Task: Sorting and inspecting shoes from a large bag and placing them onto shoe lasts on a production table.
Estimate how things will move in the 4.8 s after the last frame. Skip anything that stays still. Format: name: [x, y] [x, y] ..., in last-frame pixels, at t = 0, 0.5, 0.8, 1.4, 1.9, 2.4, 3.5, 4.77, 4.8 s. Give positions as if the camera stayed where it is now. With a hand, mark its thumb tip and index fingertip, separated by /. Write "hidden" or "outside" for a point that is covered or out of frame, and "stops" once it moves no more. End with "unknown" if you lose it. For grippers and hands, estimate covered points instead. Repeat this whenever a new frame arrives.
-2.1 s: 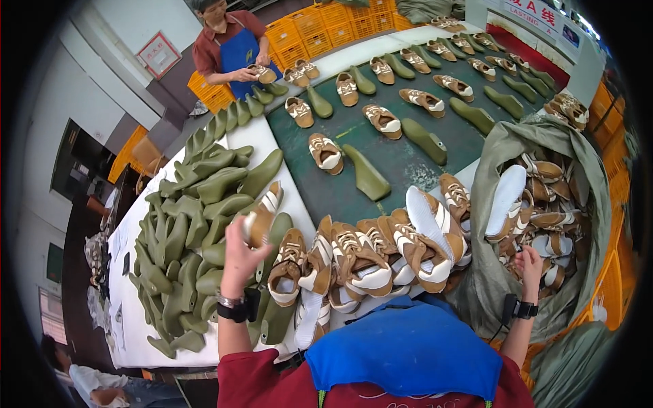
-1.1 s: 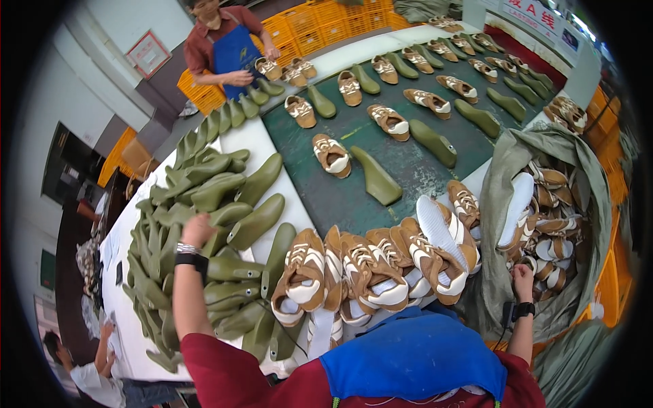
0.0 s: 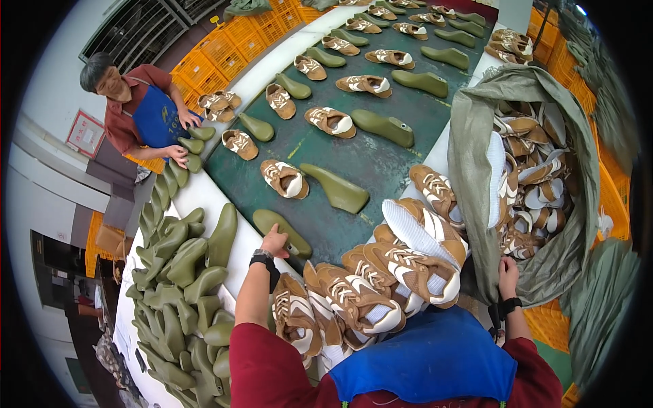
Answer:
green shoe last: [283, 234] [318, 238] stops
brown and white sneaker: hidden hidden hidden [527, 116] [522, 128] [444, 253] [309, 256] [301, 293] [301, 293]
left hand: [287, 245]/[285, 233] [280, 244]/[273, 230] [253, 269]/[244, 242] [429, 329]/[425, 300] [454, 317]/[448, 288] [445, 304]/[429, 260] [357, 341]/[329, 329] [425, 316]/[428, 294] [427, 316]/[431, 293]
right hand: [504, 261]/[503, 261] [533, 240]/[532, 237] [552, 215]/[552, 211] [553, 129]/[554, 122] [557, 149]/[552, 144] [552, 237]/[540, 232] [548, 196]/[545, 189] [563, 258]/[559, 245] [566, 264]/[561, 248]

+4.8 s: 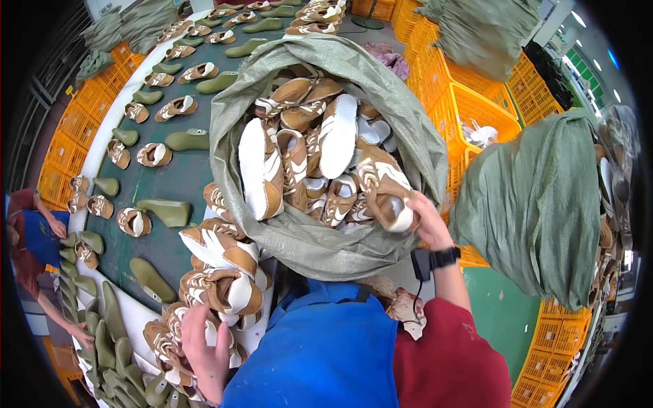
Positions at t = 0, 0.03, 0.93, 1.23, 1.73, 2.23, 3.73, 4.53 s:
brown and white sneaker: [385, 187] [380, 188] [189, 330] [167, 312] [125, 312] [165, 371] stops
brown and white sneaker: hidden hidden hidden hidden hidden [377, 177] [188, 244] [103, 304]
left hand: [221, 327]/[204, 307] [223, 326]/[206, 306] [141, 337]/[139, 330] [204, 367]/[151, 357] [124, 380]/[121, 352] [209, 399]/[193, 391] [173, 318]/[167, 286] [92, 352]/[95, 348]
right hand: [405, 201]/[398, 188] [407, 207]/[398, 190] [198, 339]/[174, 316] [176, 324]/[161, 298] [205, 253]/[199, 220] [367, 194]/[370, 190] [220, 259]/[205, 243] [383, 179]/[385, 173]

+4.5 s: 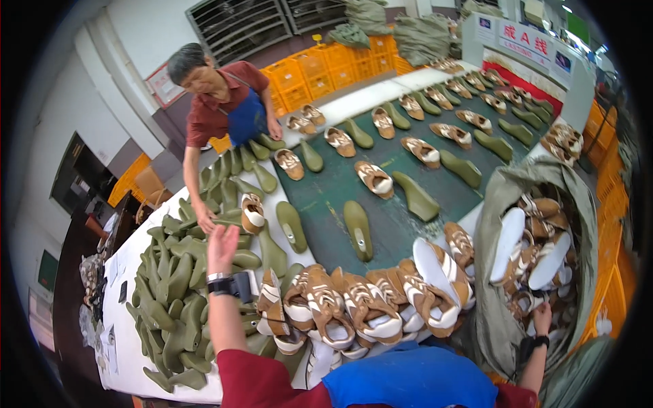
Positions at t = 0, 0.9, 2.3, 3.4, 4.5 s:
green shoe last: [357, 230] [357, 230] [357, 230] [378, 232] [393, 218]
brown and white sneaker: hidden [535, 298] [425, 306] [331, 194] [331, 194]
left hand: [218, 226]/[222, 226] [437, 334]/[444, 310] [357, 308]/[355, 316] [290, 334]/[272, 314] [381, 327]/[383, 310]
right hand: [538, 309]/[542, 306] [555, 300]/[554, 293] [484, 299]/[463, 290] [358, 218]/[360, 204] [545, 329]/[545, 330]

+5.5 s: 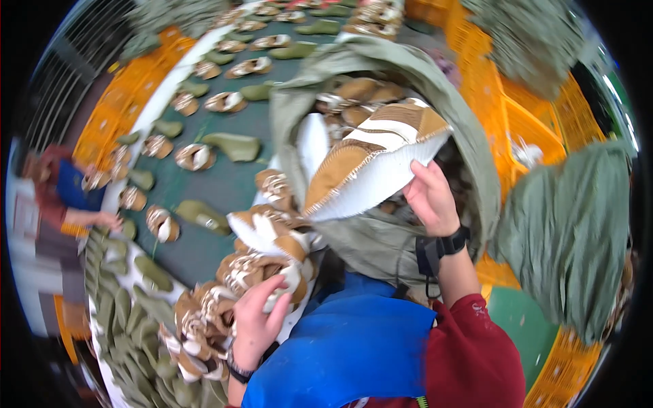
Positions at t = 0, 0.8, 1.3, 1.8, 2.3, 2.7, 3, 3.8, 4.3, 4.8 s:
brown and white sneaker: [375, 158] [263, 260] [262, 257] [267, 249] stops
brown and white sneaker: hidden hidden hidden [415, 167] [303, 214] [229, 264] [244, 279] stops
brown and white sneaker: [395, 140] [395, 140] [395, 140] [395, 140] [395, 140] [395, 140] [395, 140] [412, 135] [391, 214] [391, 214]
brown and white sneaker: hidden hidden hidden hidden hidden hidden hidden hidden [412, 132] [357, 158]
left hand: [286, 297]/[279, 280] [280, 283]/[260, 258] [275, 281]/[254, 249] [272, 291]/[259, 265] [294, 332]/[263, 264] [260, 301]/[231, 271] [245, 306]/[231, 283] [240, 307]/[221, 285] [244, 317]/[226, 296] [266, 306]/[249, 281]
right hand: [415, 164]/[407, 145] [293, 256]/[280, 246] [434, 224]/[436, 222] [452, 155]/[438, 149] [337, 289]/[330, 289] [272, 300]/[265, 301] [314, 209]/[303, 200] [401, 170]/[400, 163] [417, 142]/[428, 136] [399, 192]/[399, 167]

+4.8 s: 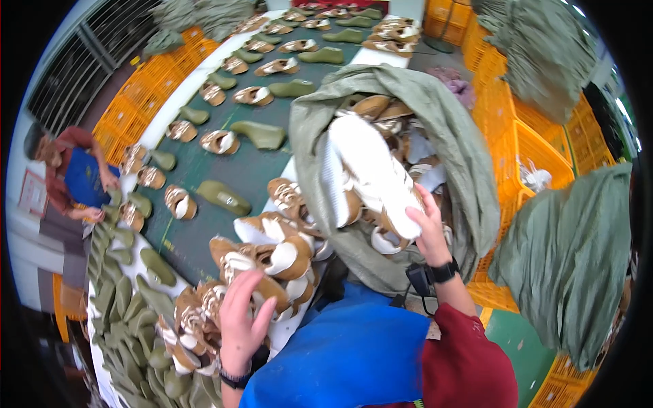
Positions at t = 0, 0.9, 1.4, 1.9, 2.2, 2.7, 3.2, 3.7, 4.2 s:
brown and white sneaker: [372, 173] [213, 241] [282, 211] [299, 213] stops
brown and white sneaker: hidden hidden hidden [368, 110] [365, 113] [317, 138] [160, 233] [109, 283] [126, 274]
left hand: [271, 303]/[259, 277] [182, 291]/[179, 265] [197, 333]/[191, 315] [210, 322]/[205, 303] [221, 313]/[218, 291] [239, 246]/[229, 187] [133, 258]/[139, 235] [123, 288]/[110, 285] [107, 303]/[101, 291]
right hand: [409, 209]/[412, 186] [247, 275]/[232, 219] [297, 234]/[293, 234] [358, 149]/[349, 140] [383, 112]/[386, 99] [375, 87]/[357, 90] [278, 147]/[276, 162] [398, 184]/[398, 187] [407, 139]/[406, 142]

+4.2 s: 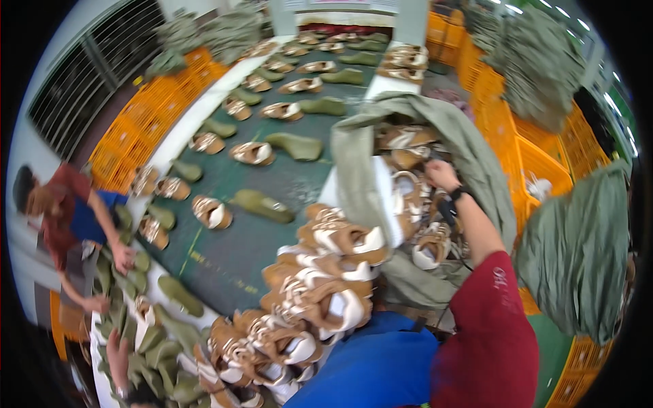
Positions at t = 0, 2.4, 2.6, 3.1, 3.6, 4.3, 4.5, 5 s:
brown and white sneaker: [413, 158] [328, 252] [332, 252] [326, 256] [326, 258] [316, 253] stops
brown and white sneaker: hidden [410, 154] [413, 145] [366, 221] [386, 219] stops
brown and white sneaker: hidden [415, 203] [415, 203] [415, 203] [403, 204] [401, 203] [389, 199] [347, 225]
left hand: [122, 342]/[115, 329] [372, 259]/[378, 219] [359, 262]/[358, 222] [359, 286]/[358, 248] [346, 249]/[337, 220] [392, 211]/[426, 183] [360, 193]/[349, 184] [234, 215]/[268, 208]
right hand: [428, 168]/[427, 171] [432, 156]/[427, 148] [436, 148]/[429, 144] [369, 220]/[369, 216] [415, 182]/[415, 178] [431, 200]/[421, 195] [444, 192]/[412, 193] [426, 236]/[395, 198]

